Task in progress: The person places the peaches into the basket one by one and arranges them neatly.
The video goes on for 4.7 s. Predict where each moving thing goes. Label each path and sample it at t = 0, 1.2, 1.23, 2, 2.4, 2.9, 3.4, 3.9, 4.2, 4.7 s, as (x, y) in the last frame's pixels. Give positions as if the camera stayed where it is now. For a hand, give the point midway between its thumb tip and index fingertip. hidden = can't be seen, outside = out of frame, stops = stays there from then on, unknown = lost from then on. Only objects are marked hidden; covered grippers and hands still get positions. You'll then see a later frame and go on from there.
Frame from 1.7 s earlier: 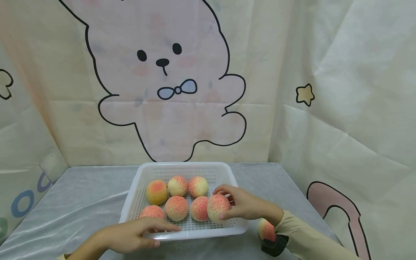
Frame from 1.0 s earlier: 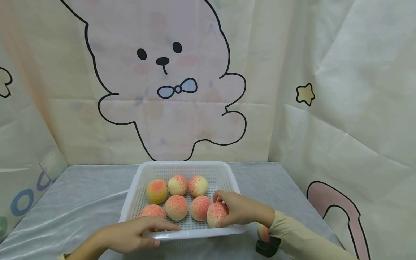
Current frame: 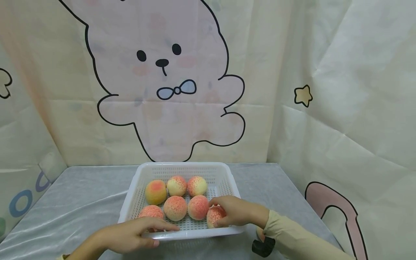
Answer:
pink and cream peach: (261, 234) (261, 234) (261, 234) (261, 234) (261, 234) (261, 234) (261, 234) (270, 227) (270, 227) (268, 219)
right hand: (214, 219) (224, 195) (225, 194) (246, 191) (252, 195) (260, 207) (267, 220) (269, 226) (269, 228) (269, 220)

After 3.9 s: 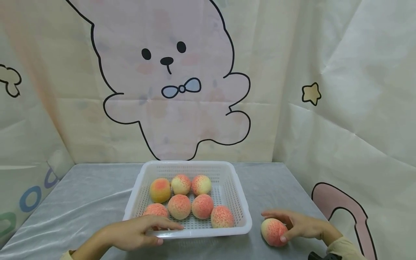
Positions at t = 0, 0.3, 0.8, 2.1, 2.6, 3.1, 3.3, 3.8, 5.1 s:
pink and cream peach: (275, 232) (275, 232) (274, 224) (253, 192) (236, 196) (227, 199) (223, 201) (214, 204) (200, 217)
right hand: (274, 227) (274, 229) (274, 221) (252, 190) (234, 194) (224, 198) (220, 199) (210, 203) (198, 217)

